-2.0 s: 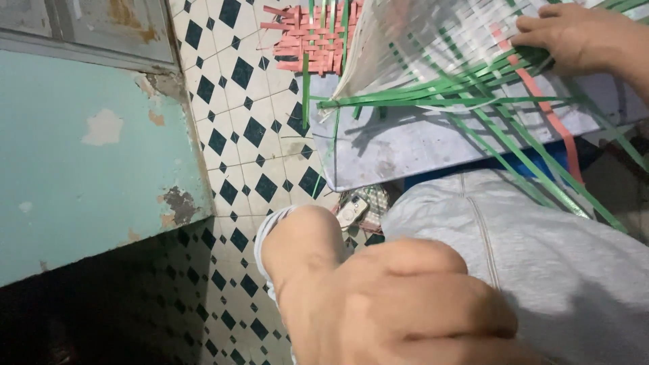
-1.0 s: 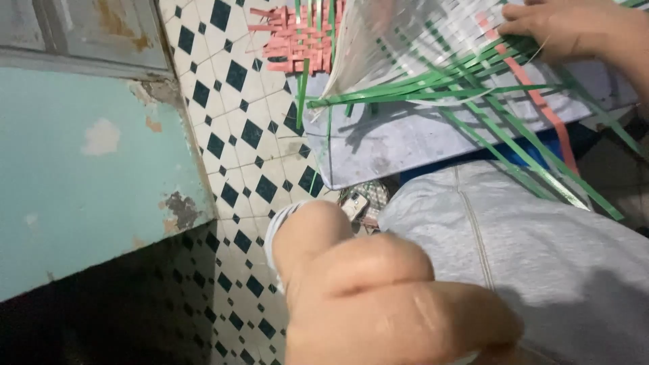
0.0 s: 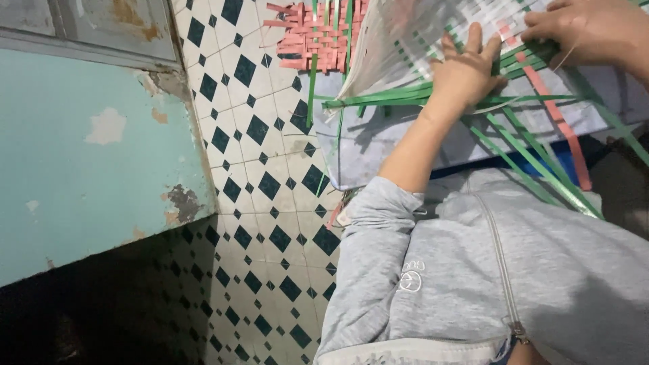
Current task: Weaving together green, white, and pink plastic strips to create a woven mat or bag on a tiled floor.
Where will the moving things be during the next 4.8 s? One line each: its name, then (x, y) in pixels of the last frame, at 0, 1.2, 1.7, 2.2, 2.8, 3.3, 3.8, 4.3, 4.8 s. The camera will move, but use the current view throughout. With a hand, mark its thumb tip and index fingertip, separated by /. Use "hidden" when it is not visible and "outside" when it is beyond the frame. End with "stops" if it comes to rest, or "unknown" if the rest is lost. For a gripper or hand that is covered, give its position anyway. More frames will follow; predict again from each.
green and white fan-shaped strip weaving: (479, 41) (480, 41) (477, 40) (480, 44) (478, 47) (465, 47) (478, 65) (470, 58) (489, 78)
left hand: (502, 79)/(495, 38) (511, 80)/(495, 38) (516, 74)/(495, 28) (517, 67)/(493, 22) (516, 72)/(492, 23) (476, 70)/(471, 39) (368, 104)/(340, 71) (369, 116)/(356, 90) (380, 138)/(361, 110)
right hand: (557, 65)/(524, 33) (562, 44)/(541, 32) (579, 104)/(566, 67) (594, 101)/(575, 60) (553, 87)/(563, 38) (578, 91)/(569, 64) (572, 140)/(566, 110) (546, 195)/(562, 159) (540, 199)/(518, 162)

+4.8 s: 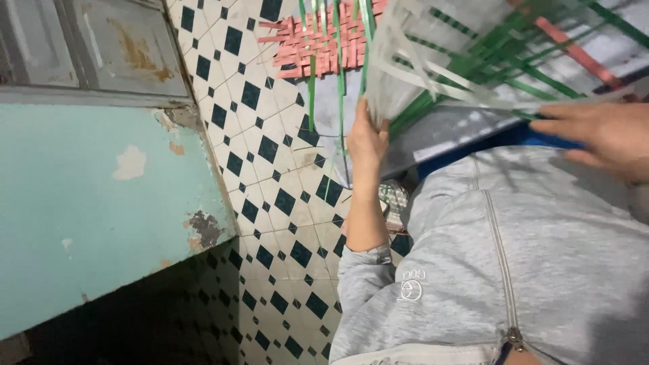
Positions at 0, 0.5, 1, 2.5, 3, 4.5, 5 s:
green and white fan-shaped strip weaving: (487, 43) (519, 45) (518, 48) (514, 39) (511, 34) (504, 36) (520, 24)
left hand: (385, 122)/(362, 97) (406, 111)/(393, 78) (483, 101)/(484, 93) (541, 96)/(527, 82) (543, 96)/(536, 43) (537, 77)/(527, 41) (538, 81)/(529, 41)
right hand: (563, 159)/(532, 124) (564, 134)/(551, 77) (550, 141)/(535, 76) (594, 69)/(534, 24) (580, 51)/(538, 22) (613, 49)/(551, 8) (636, 11)/outside

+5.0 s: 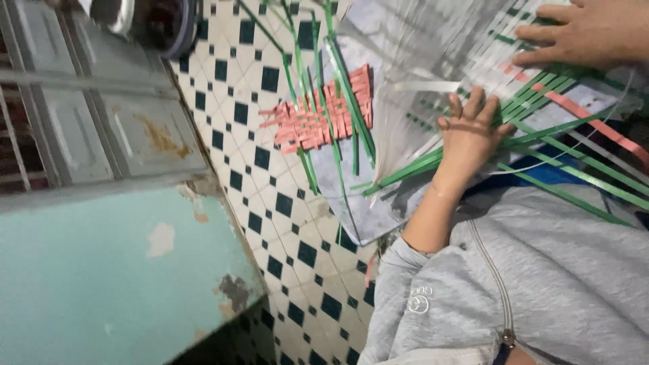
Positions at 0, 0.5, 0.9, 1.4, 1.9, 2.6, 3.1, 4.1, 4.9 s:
left hand: (512, 131)/(495, 99) (512, 132)/(497, 103) (511, 132)/(494, 102) (511, 130)/(493, 99) (511, 132)/(493, 100) (513, 134)/(497, 104) (512, 135)/(497, 104) (519, 138)/(524, 71) (514, 119)/(519, 75)
right hand: (582, 63)/(517, 58) (603, 44)/(514, 64) (593, 53)/(517, 58) (619, 99)/(628, 61) (611, 94)/(600, 77) (600, 95)/(612, 98) (601, 89)/(625, 95) (597, 93)/(619, 90) (603, 104)/(621, 94)

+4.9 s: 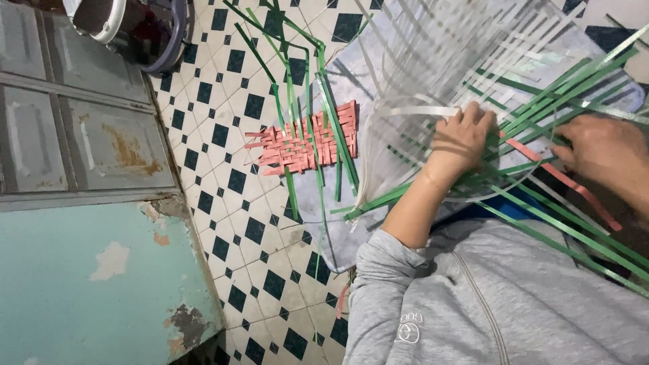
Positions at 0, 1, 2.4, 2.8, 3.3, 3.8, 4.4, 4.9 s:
left hand: (481, 155)/(487, 117) (477, 168)/(499, 121) (476, 166)/(495, 107) (471, 157)/(493, 116) (468, 146)/(493, 103) (482, 158)/(490, 100) (471, 150)/(500, 124) (469, 147)/(506, 133)
right hand: (552, 149)/(566, 142) (581, 124)/(577, 115) (581, 156)/(572, 142) (576, 150)/(568, 141) (572, 159)/(568, 138) (560, 156)/(563, 144) (541, 160)/(535, 142) (543, 157)/(529, 139)

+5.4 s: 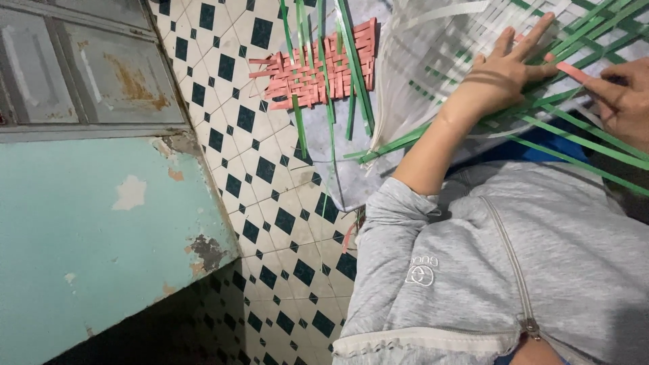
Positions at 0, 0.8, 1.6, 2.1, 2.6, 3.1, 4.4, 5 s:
green and white fan-shaped strip weaving: (491, 51) (486, 53) (483, 55) (480, 58) (478, 57) (479, 58) (482, 58) (485, 55)
left hand: (508, 92)/(561, 67) (513, 90)/(530, 88) (510, 98)/(507, 97) (526, 134)/(524, 117) (524, 134)/(513, 112) (513, 125)/(507, 99) (515, 90)/(527, 84) (557, 129)/(553, 104)
right hand: (586, 94)/(575, 72) (586, 109)/(572, 70) (584, 110)/(574, 72) (578, 105)/(559, 68) (580, 102)/(556, 66) (582, 104)/(570, 70) (578, 109)/(578, 85) (578, 118)/(583, 78)

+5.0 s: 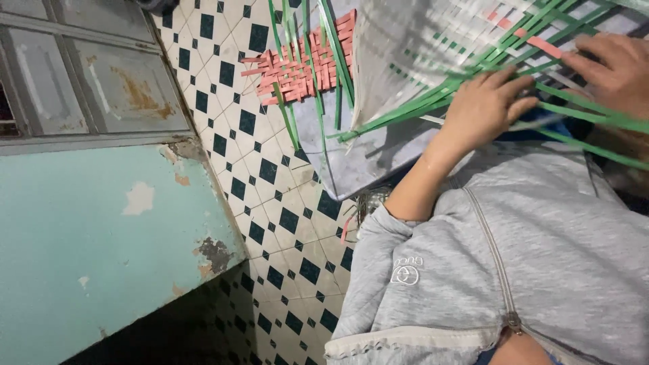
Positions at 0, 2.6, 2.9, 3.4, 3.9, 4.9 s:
green and white fan-shaped strip weaving: (464, 36) (469, 21) (461, 21) (454, 24) (444, 32) (435, 15)
left hand: (536, 102)/(532, 78) (543, 116)/(543, 76) (523, 108)/(534, 73) (376, 88)/(361, 74) (390, 149)/(387, 129) (354, 122)/(343, 112)
right hand: (562, 93)/(563, 52) (633, 128)/(642, 92) (530, 135)/(529, 105) (533, 127)/(532, 93) (536, 122)/(529, 87) (509, 93)/(497, 73)

